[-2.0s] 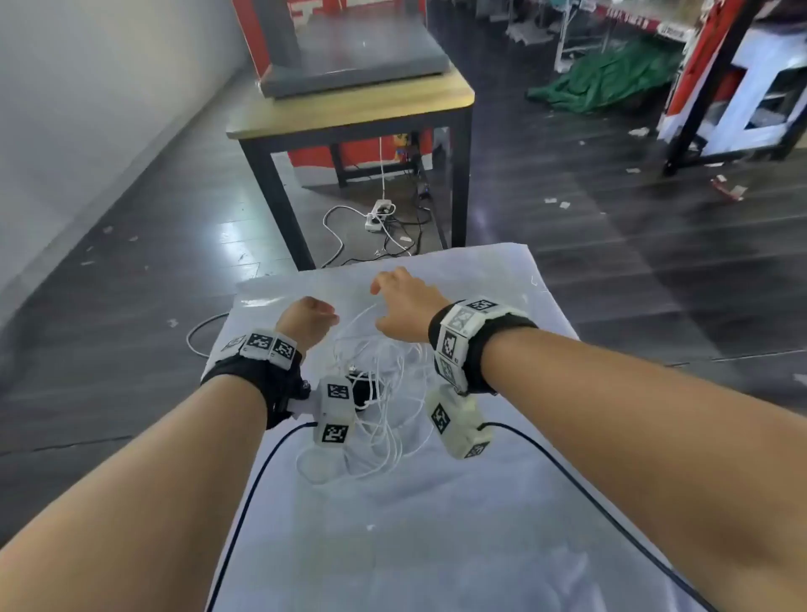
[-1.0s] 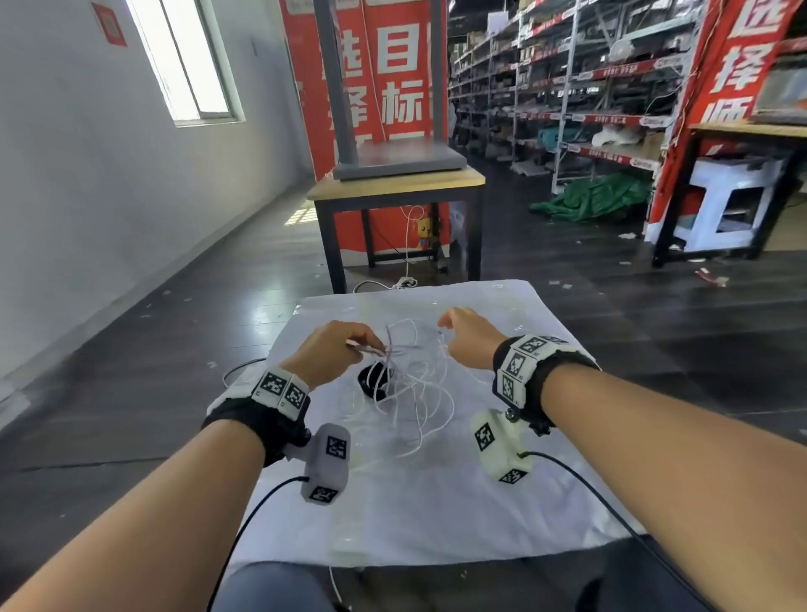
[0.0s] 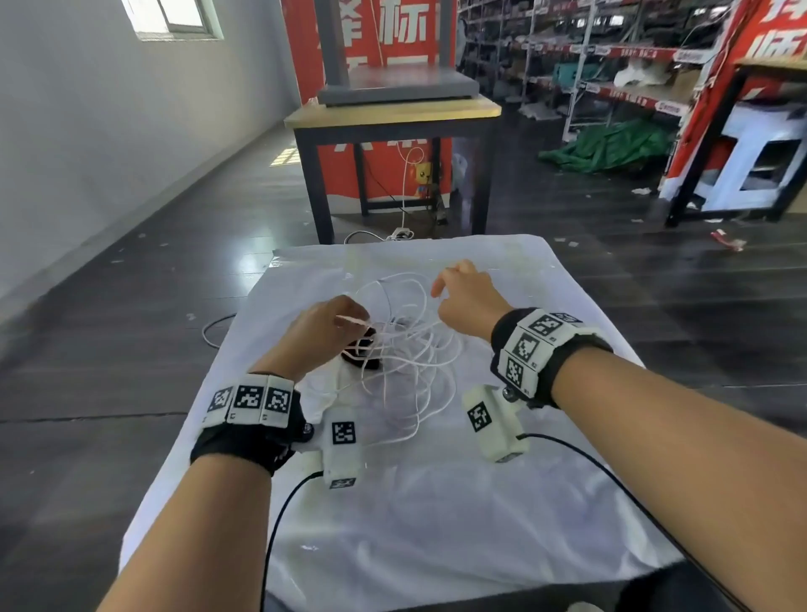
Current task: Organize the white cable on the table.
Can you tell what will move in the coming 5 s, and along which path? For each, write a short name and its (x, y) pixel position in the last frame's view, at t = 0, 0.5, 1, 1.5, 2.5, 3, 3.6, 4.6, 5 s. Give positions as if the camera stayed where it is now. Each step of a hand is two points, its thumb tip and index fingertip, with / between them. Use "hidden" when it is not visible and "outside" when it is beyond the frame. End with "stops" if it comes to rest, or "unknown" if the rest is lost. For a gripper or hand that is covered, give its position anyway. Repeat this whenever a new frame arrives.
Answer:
white cable: (403, 353) (399, 333) (386, 297) (299, 329) (370, 326) (384, 351) (354, 348) (331, 321) (331, 258)
black strap roll: (363, 350) (363, 350) (363, 350) (363, 350) (508, 306) (505, 308) stops
left hand: (363, 328)/(367, 319) (359, 268)/(362, 280) (349, 269)/(368, 264) (250, 290)/(255, 282) (358, 308)/(371, 295) (339, 367)/(372, 379) (320, 332)/(328, 334) (297, 294)/(300, 276) (262, 249)/(289, 250)
right hand: (448, 302)/(436, 292) (444, 269)/(436, 263) (402, 212)/(389, 218) (392, 326)/(390, 327) (513, 325)/(527, 320) (466, 299)/(441, 278) (409, 336)/(386, 316) (388, 295)/(394, 304) (424, 179)/(421, 184)

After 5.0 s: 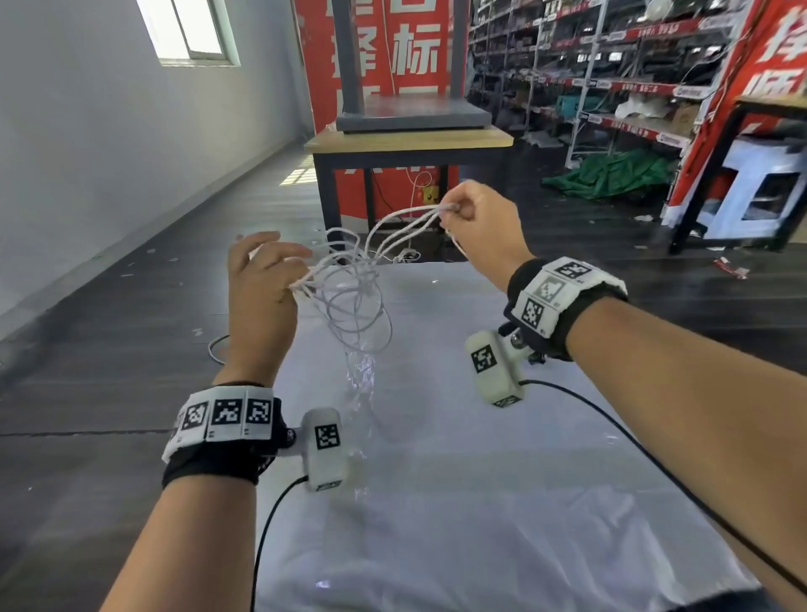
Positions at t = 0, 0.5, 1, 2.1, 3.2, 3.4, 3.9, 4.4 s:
white cable: (356, 280) (434, 345) (434, 354) (443, 346) (427, 356) (419, 364) (452, 342) (405, 351)
left hand: (290, 271)/(315, 272) (399, 318)/(410, 293) (439, 400)/(450, 393) (433, 297)/(431, 296) (432, 355)/(435, 332) (429, 358)/(423, 358) (442, 282)/(451, 285) (319, 341)/(336, 334)
right hand: (447, 207)/(444, 211) (499, 319)/(479, 314) (551, 346)/(520, 335) (456, 407)/(441, 398) (489, 378)/(474, 380) (497, 398)/(481, 395) (511, 312)/(492, 326) (529, 350)/(510, 349)

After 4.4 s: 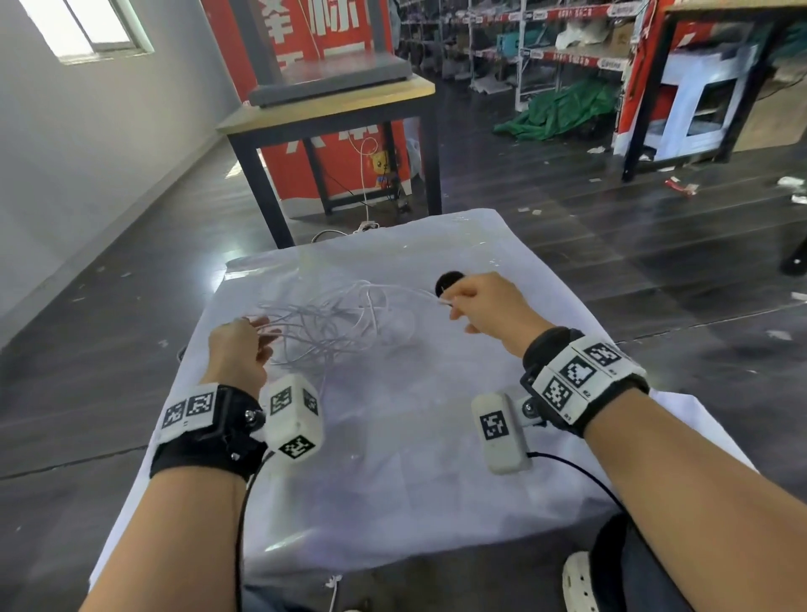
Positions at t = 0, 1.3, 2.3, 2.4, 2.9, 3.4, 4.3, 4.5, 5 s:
white cable: (338, 323) (349, 338) (349, 334) (339, 327) (340, 309) (351, 323) (363, 343) (362, 347) (311, 293)
left hand: (249, 330)/(268, 319) (329, 319)/(326, 328) (333, 289)/(341, 302) (336, 275)/(346, 286) (322, 268)/(327, 247) (368, 301)/(368, 313) (352, 286)/(373, 309) (365, 299)/(372, 314) (258, 241)/(275, 245)
right hand: (458, 299)/(441, 301) (381, 341)/(390, 349) (380, 315)/(390, 300) (373, 306)/(384, 285) (382, 297)/(380, 303) (367, 320)/(356, 317) (384, 305)/(356, 306) (389, 292)/(367, 287) (470, 232)/(458, 233)

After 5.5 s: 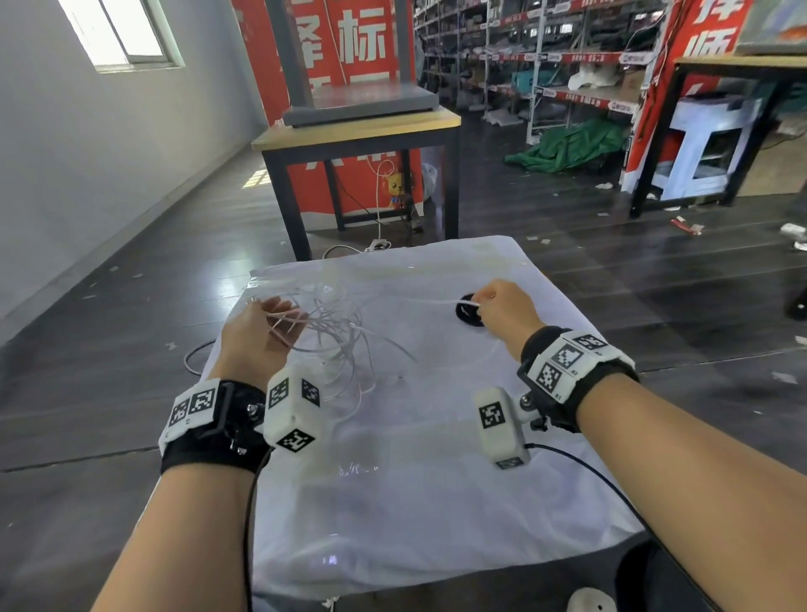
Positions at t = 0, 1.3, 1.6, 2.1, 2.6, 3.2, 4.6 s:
white cable: (334, 334) (385, 335) (354, 330) (357, 337) (339, 323) (365, 291) (348, 316)
left hand: (260, 300)/(278, 302) (362, 358)/(357, 362) (287, 290)/(301, 280) (308, 270)/(325, 259) (251, 287)/(248, 269) (327, 253)/(335, 265) (260, 277)/(269, 277)
right hand: (484, 296)/(474, 299) (401, 312)/(408, 301) (453, 318)/(443, 309) (401, 285)/(394, 275) (396, 280)/(397, 285) (373, 252)/(367, 231) (403, 258)/(401, 248)

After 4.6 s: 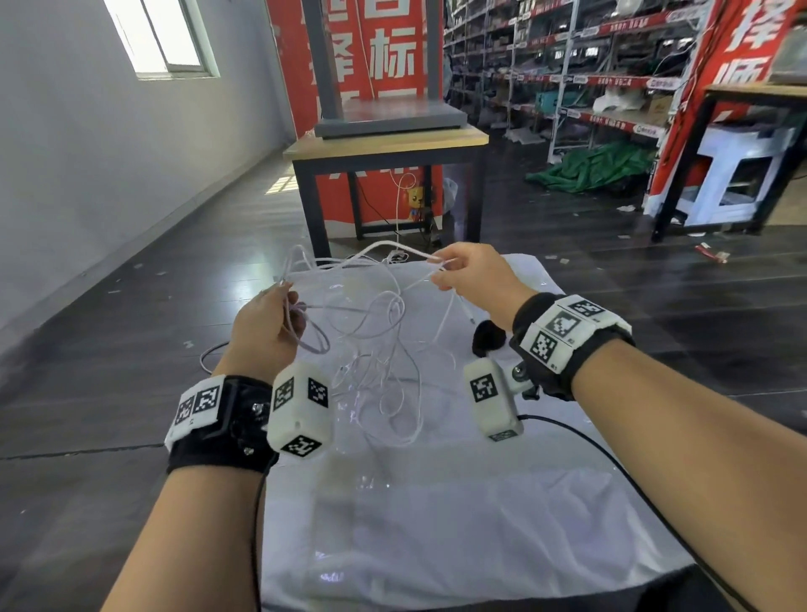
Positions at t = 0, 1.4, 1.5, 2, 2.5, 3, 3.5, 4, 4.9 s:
white cable: (372, 328) (405, 373) (410, 370) (411, 373) (386, 363) (372, 370) (376, 368) (384, 375) (380, 368)
left hand: (289, 284)/(297, 285) (376, 299)/(384, 297) (412, 296)/(402, 321) (363, 199)/(379, 206) (330, 154)/(353, 168) (212, 152)/(225, 148) (364, 179)/(380, 227) (238, 258)/(251, 275) (309, 288)/(332, 293)
right hand: (430, 274)/(428, 263) (457, 326)/(458, 334) (449, 323)/(448, 327) (479, 346)/(479, 350) (425, 292)/(411, 270) (398, 301)/(395, 311) (354, 226)/(342, 237) (438, 282)/(443, 300) (397, 282)/(394, 280)

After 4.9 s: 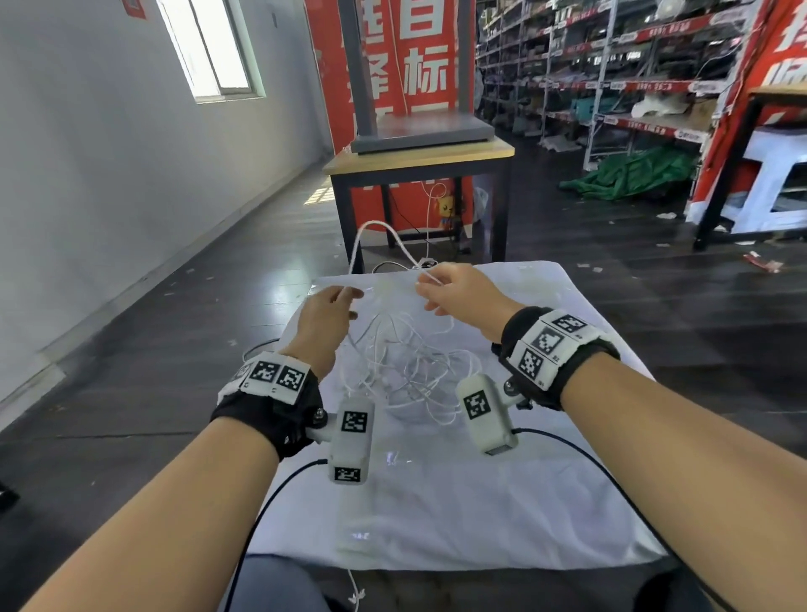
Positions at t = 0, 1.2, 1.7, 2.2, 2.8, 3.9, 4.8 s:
white cable: (403, 360) (450, 371) (448, 383) (438, 386) (443, 383) (442, 377) (449, 376)
left hand: (343, 288)/(363, 292) (446, 310)/(458, 317) (479, 344)/(484, 349) (476, 367)/(486, 365) (476, 331)/(484, 333) (463, 318)/(473, 325) (452, 315)/(468, 312)
right hand: (419, 283)/(417, 282) (489, 297)/(466, 309) (577, 279)/(565, 269) (601, 295)/(620, 274) (491, 356)/(465, 346) (518, 305)/(507, 327) (494, 334)/(482, 345)

